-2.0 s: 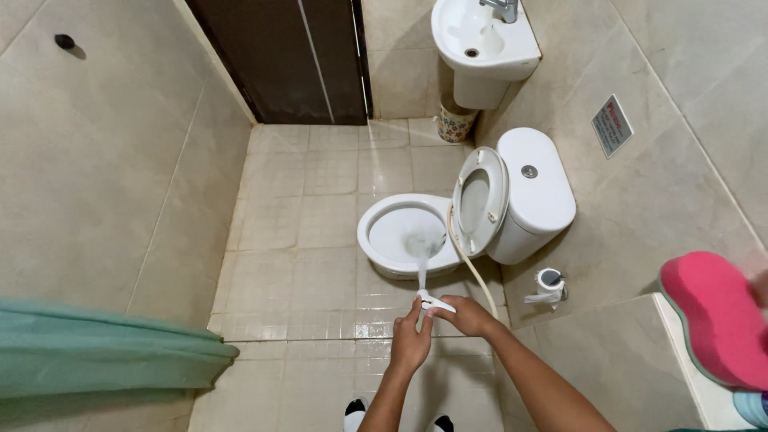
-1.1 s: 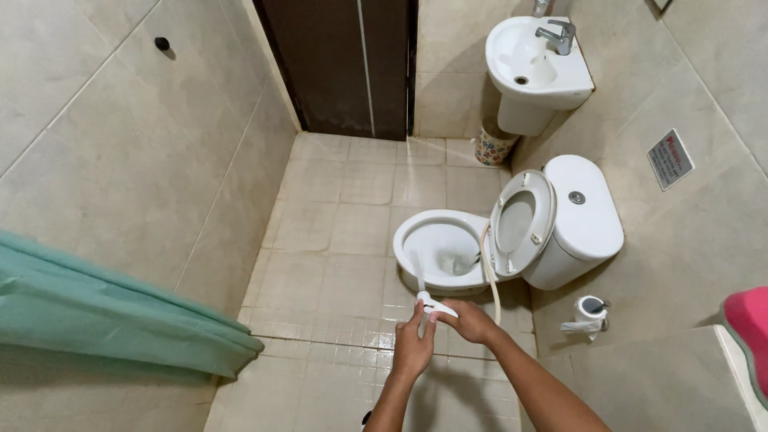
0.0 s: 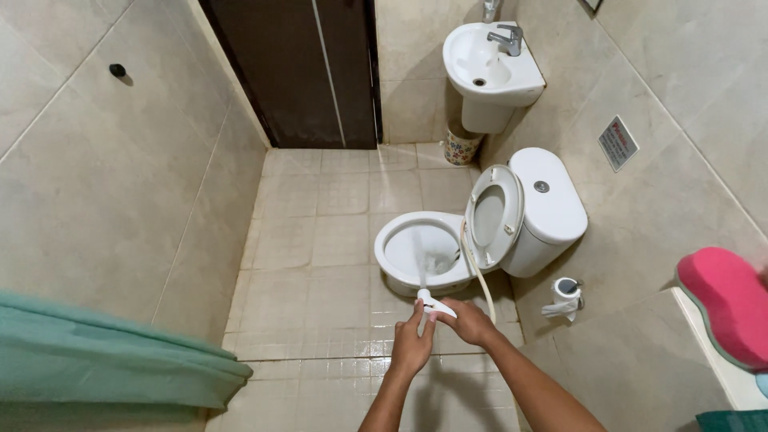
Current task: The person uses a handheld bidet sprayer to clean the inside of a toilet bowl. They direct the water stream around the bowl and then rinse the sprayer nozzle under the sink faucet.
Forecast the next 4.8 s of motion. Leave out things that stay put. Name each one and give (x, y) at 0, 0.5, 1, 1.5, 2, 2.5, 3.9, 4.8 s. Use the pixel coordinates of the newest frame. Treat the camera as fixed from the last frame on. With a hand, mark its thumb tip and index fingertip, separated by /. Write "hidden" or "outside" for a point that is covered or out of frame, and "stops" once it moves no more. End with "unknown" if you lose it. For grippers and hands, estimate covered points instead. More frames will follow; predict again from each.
white handheld bidet sprayer with hose: (437, 306) (454, 310) (459, 311) (424, 304) (397, 308) (400, 323) (476, 329) (453, 324)
left hand: (434, 317)/(419, 300) (452, 317)/(438, 300) (455, 318)/(444, 300) (410, 321)/(409, 293) (383, 331)/(380, 300) (386, 341)/(385, 318) (464, 349)/(458, 320) (447, 336)/(435, 314)
right hand: (433, 315)/(436, 307) (449, 317)/(452, 309) (454, 318)/(459, 313) (416, 311)/(425, 308) (390, 316)/(398, 311) (395, 332)/(405, 332) (469, 337)/(480, 337) (450, 332)/(456, 333)

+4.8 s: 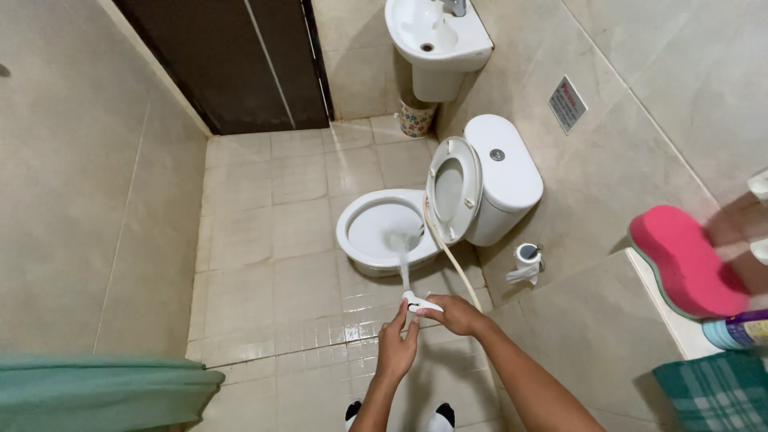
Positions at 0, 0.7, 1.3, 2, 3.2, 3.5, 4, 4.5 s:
white handheld bidet sprayer with hose: (422, 305) (385, 300) (388, 295) (405, 289) (404, 282) (400, 287) (406, 288) (425, 281)
left hand: (417, 318)/(404, 297) (379, 316)/(369, 295) (380, 311)/(371, 289) (397, 299)/(388, 278) (399, 297)/(386, 277) (397, 302)/(383, 284) (403, 305)/(389, 286) (423, 295)/(407, 277)
right hand: (420, 313)/(427, 313) (384, 309)/(388, 305) (384, 305)/(391, 300) (400, 297)/(407, 293) (401, 292)/(404, 287) (399, 297)/(399, 293) (406, 298)/(406, 295) (424, 291)/(424, 285)

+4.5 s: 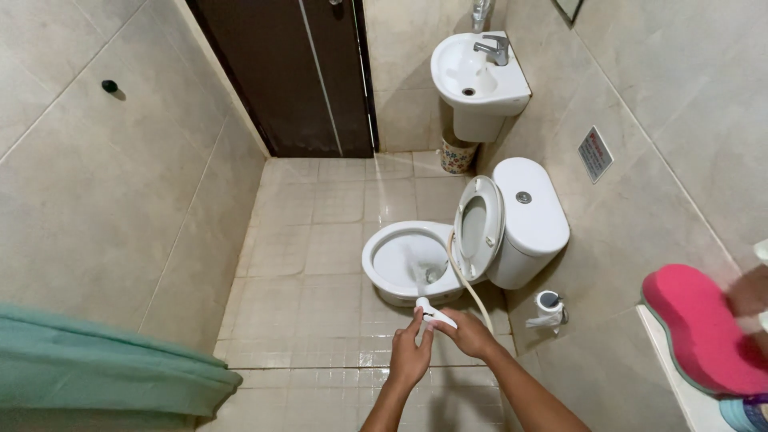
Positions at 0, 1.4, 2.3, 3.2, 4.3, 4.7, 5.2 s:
white handheld bidet sprayer with hose: (436, 314) (415, 310) (415, 299) (424, 297) (387, 312) (416, 323) (435, 324)
left hand: (431, 327)/(418, 308) (410, 318)/(398, 304) (407, 308)/(400, 293) (412, 302)/(413, 285) (376, 328)/(373, 307) (405, 339)/(401, 317) (426, 334)/(420, 316)
right hand: (433, 324)/(434, 319) (412, 319)/(414, 316) (411, 307)/(413, 307) (418, 304)/(424, 304) (385, 321)/(394, 329) (410, 330)/(418, 334) (432, 333)/(439, 334)

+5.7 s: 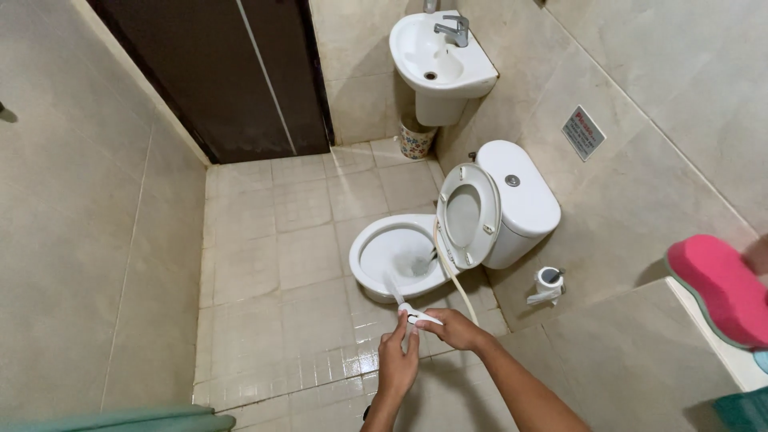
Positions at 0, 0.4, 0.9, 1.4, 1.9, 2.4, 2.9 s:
white handheld bidet sprayer with hose: (419, 316) (417, 306) (446, 298) (443, 294) (439, 276) (484, 271) (525, 242)
left hand: (415, 333)/(402, 311) (413, 323)/(400, 300) (441, 305)/(433, 285) (430, 293)/(424, 269) (432, 286)/(423, 253) (479, 290)/(474, 248) (486, 259)/(483, 247)
right hand: (419, 325)/(419, 325) (416, 316)/(415, 310) (441, 305)/(443, 302) (438, 304)/(443, 296) (442, 293)/(443, 268) (486, 285)/(487, 261) (517, 253)/(516, 234)

